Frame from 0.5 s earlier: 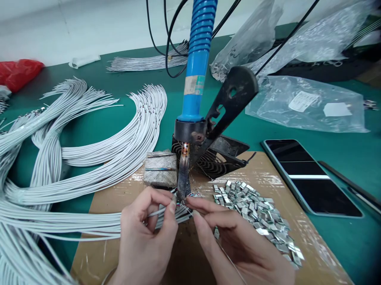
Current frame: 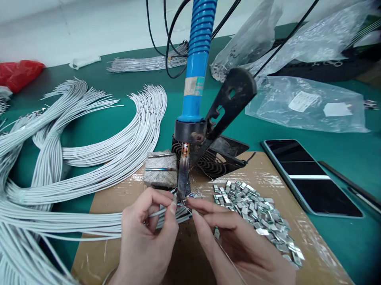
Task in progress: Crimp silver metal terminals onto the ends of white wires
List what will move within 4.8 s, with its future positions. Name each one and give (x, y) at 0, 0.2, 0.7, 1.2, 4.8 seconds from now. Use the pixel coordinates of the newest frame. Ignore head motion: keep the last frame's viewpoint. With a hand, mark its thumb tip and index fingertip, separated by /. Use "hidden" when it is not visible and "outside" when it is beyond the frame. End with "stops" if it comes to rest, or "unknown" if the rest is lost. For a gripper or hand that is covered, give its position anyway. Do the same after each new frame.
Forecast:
white wire: (95, 239) (96, 239) (96, 239) (95, 239) (93, 268)
small silver metal terminal: (182, 203) (181, 204) (182, 204) (183, 205) (185, 254)
thin solder wire: (230, 259) (229, 260) (228, 259) (227, 260) (235, 284)
left hand: (172, 203)/(173, 214) (172, 204)/(173, 215) (171, 206)/(173, 215) (171, 207)/(174, 215) (189, 252)/(189, 270)
right hand: (194, 218)/(196, 228) (194, 218)/(196, 229) (195, 217)/(196, 226) (193, 216)/(194, 225) (190, 250)/(179, 254)

